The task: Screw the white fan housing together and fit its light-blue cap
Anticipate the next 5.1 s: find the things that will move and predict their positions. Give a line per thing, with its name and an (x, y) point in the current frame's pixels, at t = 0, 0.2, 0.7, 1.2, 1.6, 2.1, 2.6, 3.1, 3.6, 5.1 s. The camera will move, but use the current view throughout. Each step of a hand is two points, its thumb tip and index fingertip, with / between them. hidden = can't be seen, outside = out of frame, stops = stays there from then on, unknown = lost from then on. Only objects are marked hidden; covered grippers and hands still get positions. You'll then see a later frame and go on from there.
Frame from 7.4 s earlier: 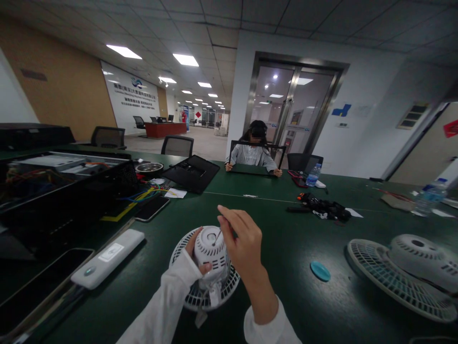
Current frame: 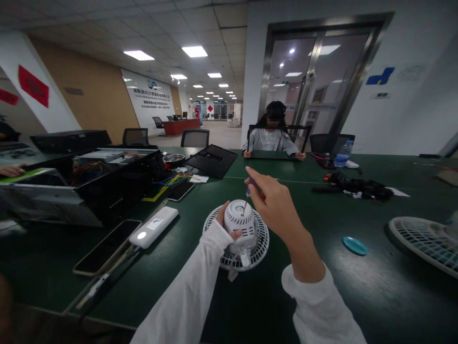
small purple-handled screwdriver: (248, 193) (250, 200) (242, 188) (247, 193) (244, 198) (239, 196) (246, 195) (257, 193) (272, 208) (272, 213)
light-blue round cap: (355, 246) (355, 246) (355, 246) (355, 246) (355, 246) (355, 246) (355, 246) (355, 246) (355, 246) (303, 219)
right hand: (251, 184)/(244, 169) (247, 183)/(244, 174) (240, 186)/(236, 171) (250, 182)/(248, 169) (252, 184)/(247, 167) (246, 183)/(240, 173) (246, 185)/(245, 172) (257, 179)/(257, 170) (274, 201)/(276, 200) (308, 220)/(305, 219)

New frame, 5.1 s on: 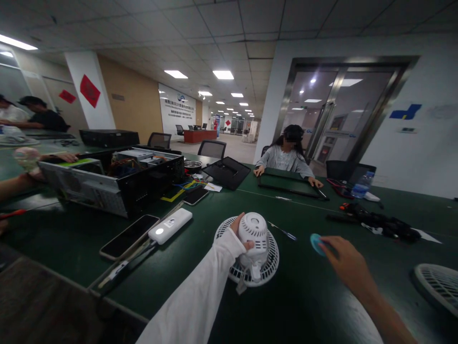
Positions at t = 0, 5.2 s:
light-blue round cap: (318, 245) (250, 222)
right hand: (324, 246)/(320, 245) (238, 203)/(237, 191)

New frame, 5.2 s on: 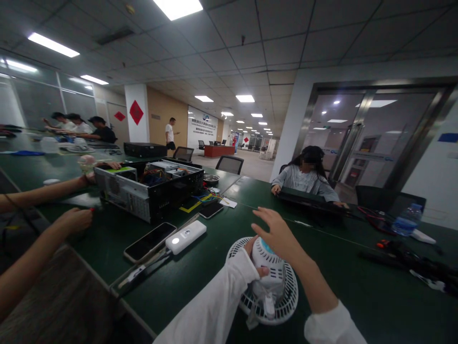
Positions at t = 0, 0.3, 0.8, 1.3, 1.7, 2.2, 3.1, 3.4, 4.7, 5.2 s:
right hand: (254, 222)/(253, 210) (267, 241)/(260, 233) (277, 247)/(265, 238) (270, 238)/(270, 241) (273, 236)/(270, 239) (277, 246)/(267, 239) (274, 236)/(272, 234) (278, 241)/(269, 238) (280, 246)/(266, 239) (273, 240)/(271, 241)

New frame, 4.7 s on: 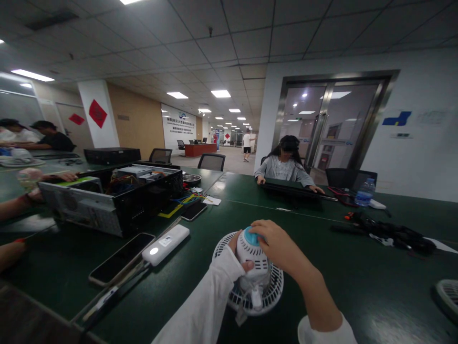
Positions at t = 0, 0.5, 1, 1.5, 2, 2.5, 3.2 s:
right hand: (260, 236)/(247, 231) (254, 231)/(253, 232) (261, 237)/(252, 231) (252, 225)/(253, 224) (260, 235)/(249, 230) (251, 228)/(259, 240) (253, 229)/(256, 230)

